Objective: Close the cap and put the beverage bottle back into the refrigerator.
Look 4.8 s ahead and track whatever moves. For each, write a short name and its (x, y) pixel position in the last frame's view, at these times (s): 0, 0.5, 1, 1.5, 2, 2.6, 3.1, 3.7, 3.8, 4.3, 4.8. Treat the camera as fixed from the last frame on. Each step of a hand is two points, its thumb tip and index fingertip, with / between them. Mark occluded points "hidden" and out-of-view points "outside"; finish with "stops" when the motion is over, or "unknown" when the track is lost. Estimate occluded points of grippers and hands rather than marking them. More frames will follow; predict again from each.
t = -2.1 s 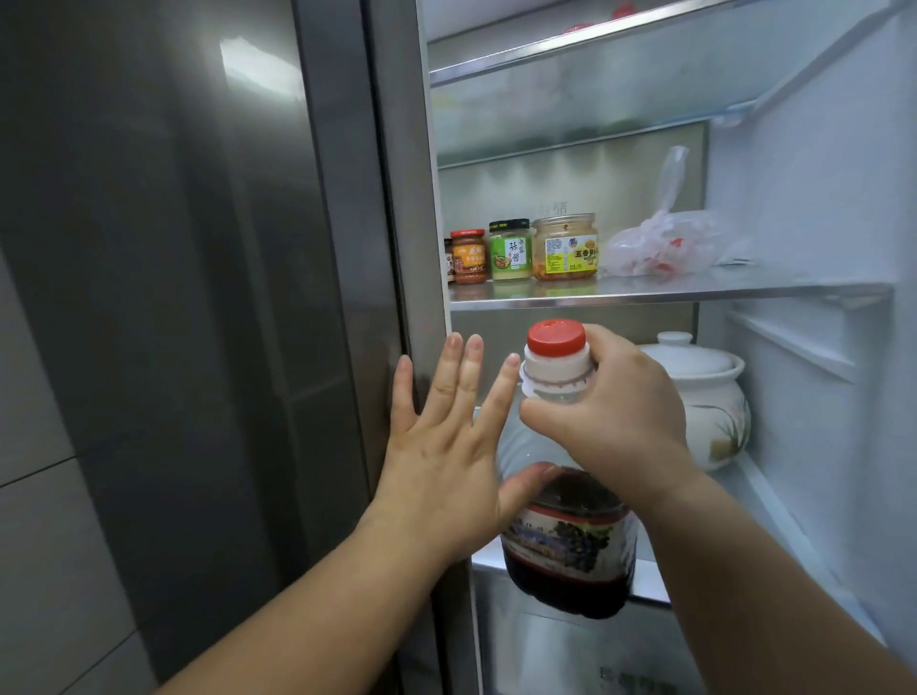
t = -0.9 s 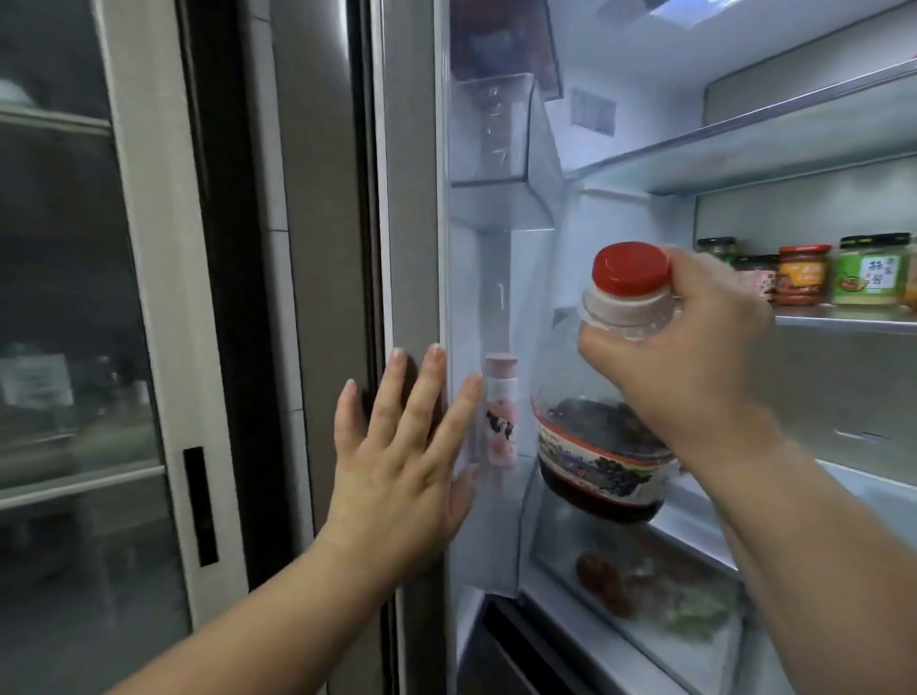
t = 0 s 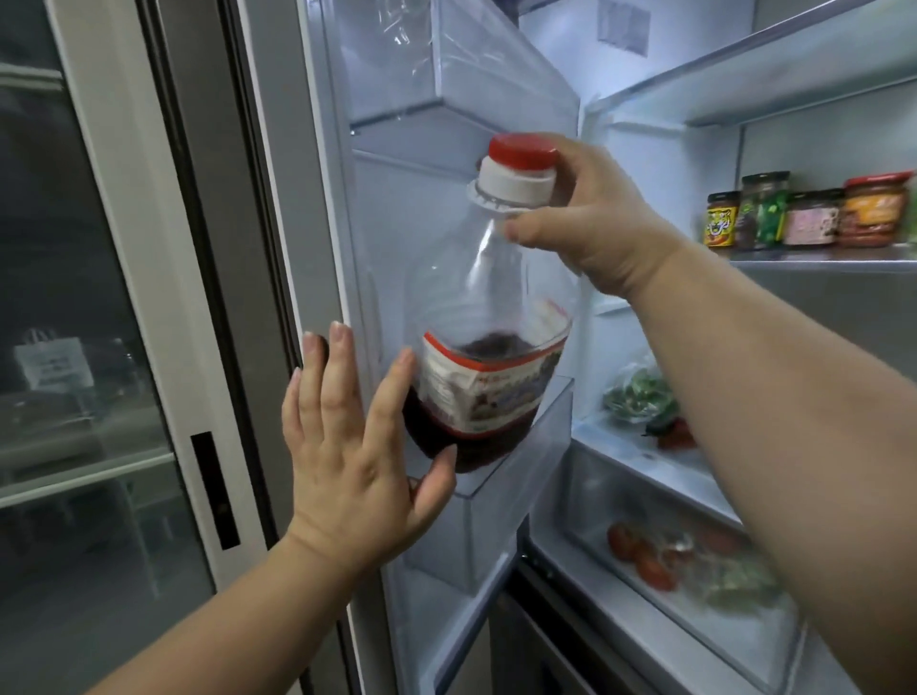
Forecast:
plastic beverage bottle with red cap: (490, 315) (464, 353) (491, 392) (576, 345) hidden hidden hidden hidden hidden hidden hidden
dark gray left-hinged refrigerator door: (351, 315) (346, 314) (350, 295) (444, 273) (569, 282) (566, 274) (604, 570) stops
left hand: (448, 430)/(397, 341) (449, 428)/(394, 346) (495, 451)/(465, 353) (627, 496)/(616, 361) (615, 554)/(676, 458) (754, 555)/(811, 468) (862, 534)/(892, 423) unknown
right hand: (501, 229)/(490, 169) (459, 269)/(439, 233) (486, 312)/(465, 274) (580, 330)/(585, 272) (824, 332)/(914, 224) (673, 382)/(751, 288) outside unknown

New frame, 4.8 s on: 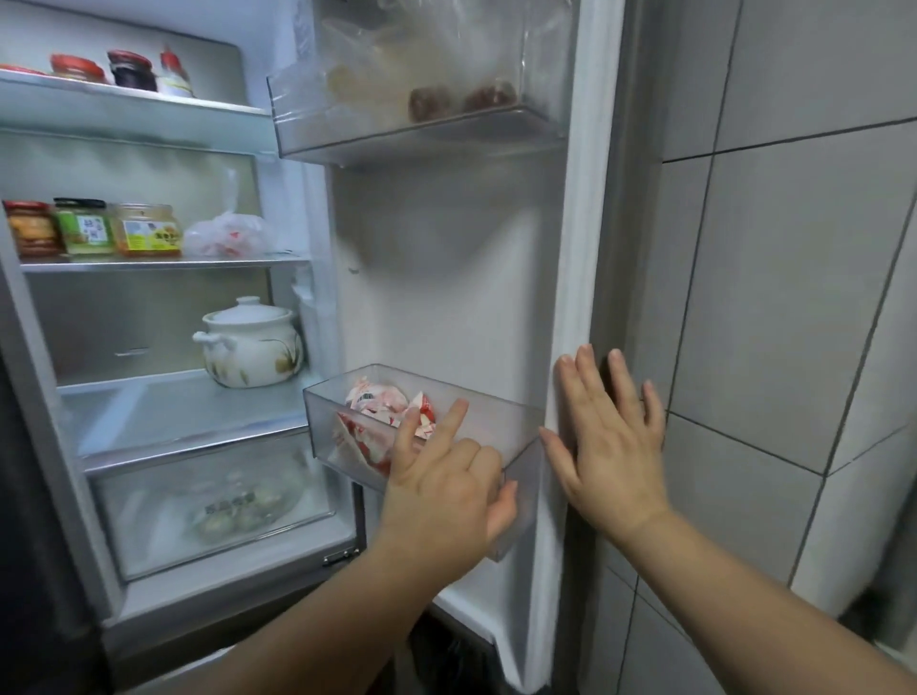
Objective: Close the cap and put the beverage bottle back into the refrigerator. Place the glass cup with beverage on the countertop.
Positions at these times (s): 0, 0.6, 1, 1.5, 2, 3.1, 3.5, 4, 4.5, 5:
dark gray right-hinged refrigerator door: (480, 301) (166, 388) outside (62, 445) (145, 512) (153, 490) (348, 508) stops
left hand: (503, 482)/(481, 485) (107, 519)/(133, 458) outside (51, 591)/(48, 528) (66, 627)/(83, 572) (105, 661)/(95, 585) outside/(204, 610) outside unknown
right hand: (547, 424)/(569, 353) (178, 543)/(158, 459) (35, 510)/outside (137, 616)/(225, 583) (143, 657)/(213, 672) (158, 601)/(218, 612) outside/(284, 617) outside unknown

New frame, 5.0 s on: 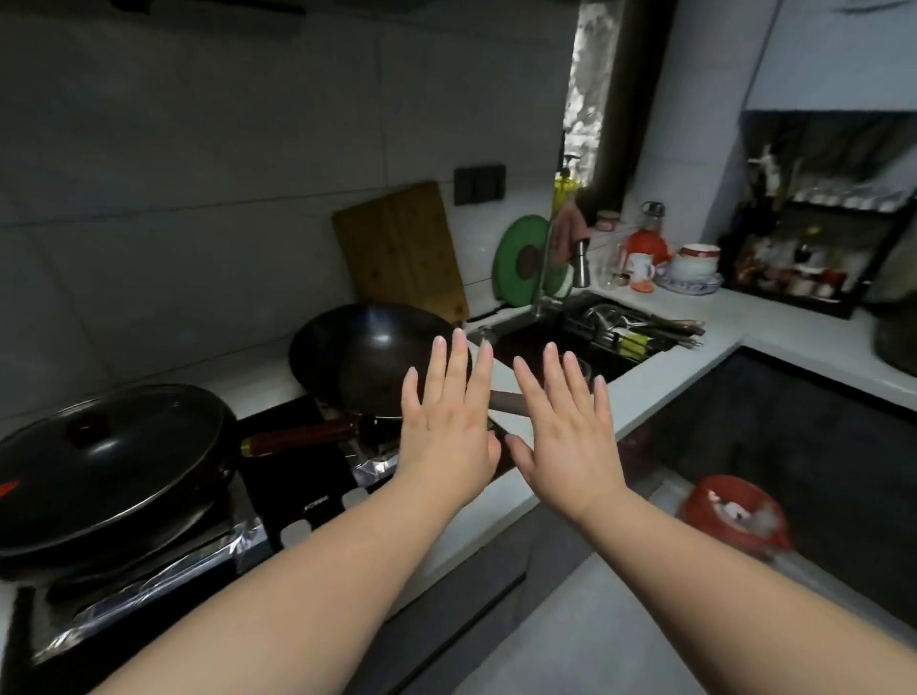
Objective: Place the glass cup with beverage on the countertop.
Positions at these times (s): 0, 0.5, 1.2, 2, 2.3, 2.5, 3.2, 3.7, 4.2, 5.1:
glass mug of dark beverage: (579, 373) (579, 373) (579, 373) (580, 344) (581, 288) (569, 264) (167, 599) outside outside outside
left hand: (494, 420)/(481, 333) (641, 362)/(626, 310) (565, 389)/(546, 396) (576, 337)/(575, 365) (578, 275)/(562, 307) (547, 250)/(548, 283) outside/(46, 688) outside outside outside
right hand: (509, 437)/(521, 361) (628, 370)/(626, 319) (579, 406)/(572, 360) (586, 362)/(568, 336) (579, 306)/(563, 271) (572, 280)/(554, 244) (140, 673)/(112, 556) outside outside outside

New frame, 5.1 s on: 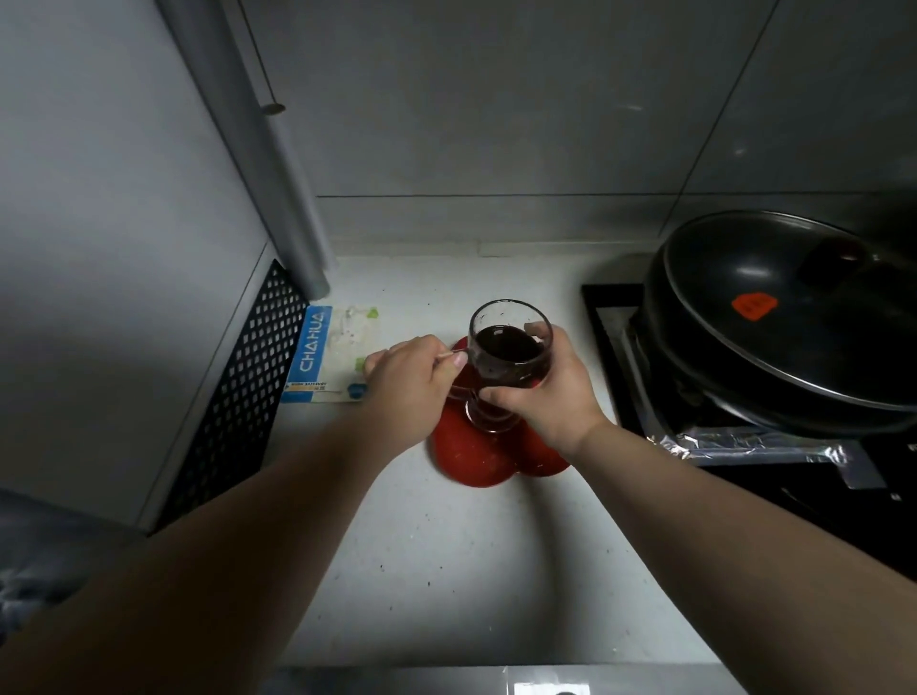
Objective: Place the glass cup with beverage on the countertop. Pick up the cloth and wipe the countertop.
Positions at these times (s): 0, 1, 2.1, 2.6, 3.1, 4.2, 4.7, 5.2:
left hand: (455, 342)/(449, 363) (505, 408)/(489, 308) unknown
right hand: (479, 396)/(521, 333) (541, 409)/(573, 321) unknown

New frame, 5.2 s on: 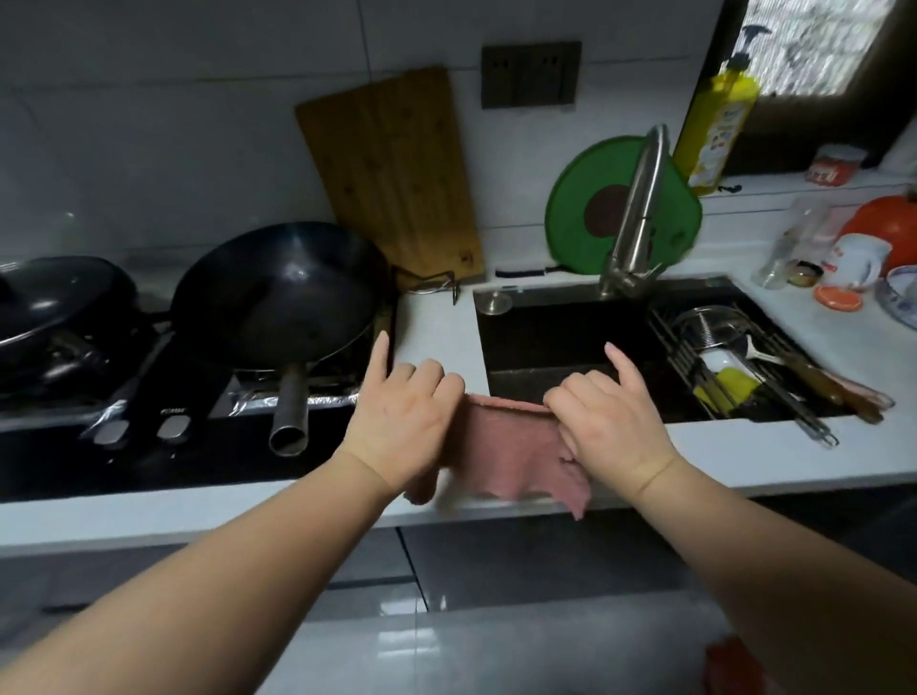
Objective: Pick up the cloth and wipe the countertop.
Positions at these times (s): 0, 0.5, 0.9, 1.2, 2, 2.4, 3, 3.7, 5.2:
pink cloth: (509, 451) (485, 476) (485, 503) (470, 491) (468, 467) (459, 462) (451, 395) (478, 454) (467, 360)
left hand: (423, 404)/(429, 399) (409, 455)/(427, 436) (403, 480)/(405, 466) (399, 473)/(401, 466) (406, 439)/(410, 434) (447, 473)/(427, 430) (451, 398)/(440, 373) (482, 472)/(462, 442) (488, 357)/(462, 342)
right hand: (582, 415)/(567, 407) (530, 458)/(534, 457) (541, 462)/(540, 472) (526, 456)/(524, 464) (471, 490)/(469, 467) (451, 482)/(453, 452) (458, 408)/(450, 375) (505, 474)/(506, 480) (487, 376)/(480, 359)

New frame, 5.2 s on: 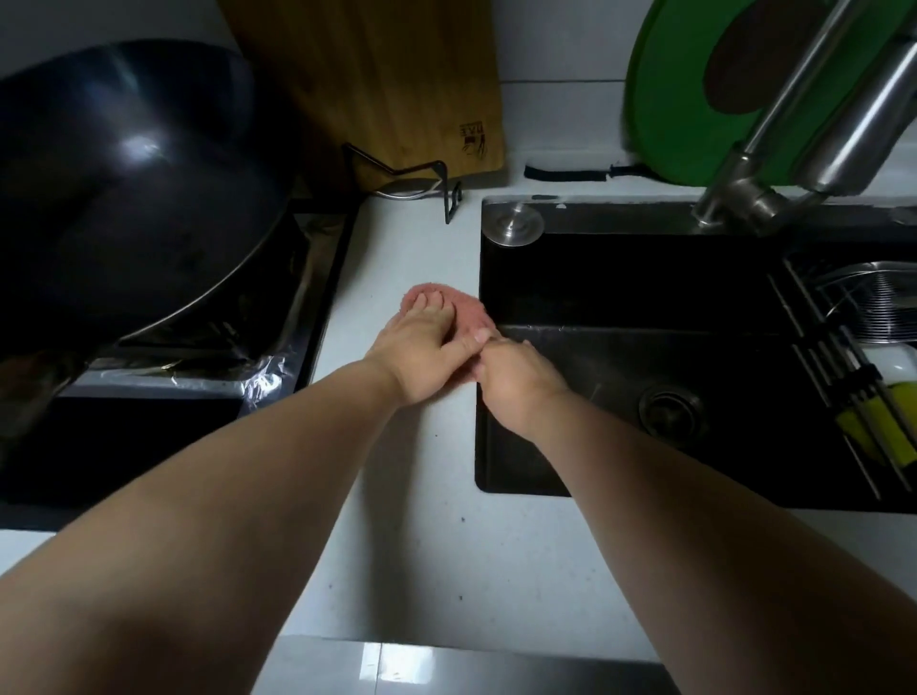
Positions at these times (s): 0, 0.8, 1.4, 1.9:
pink cloth: (454, 322) (819, 371) outside outside
left hand: (485, 331)/(447, 292) (674, 261)/(691, 255) outside outside
right hand: (479, 362)/(474, 326) outside outside outside

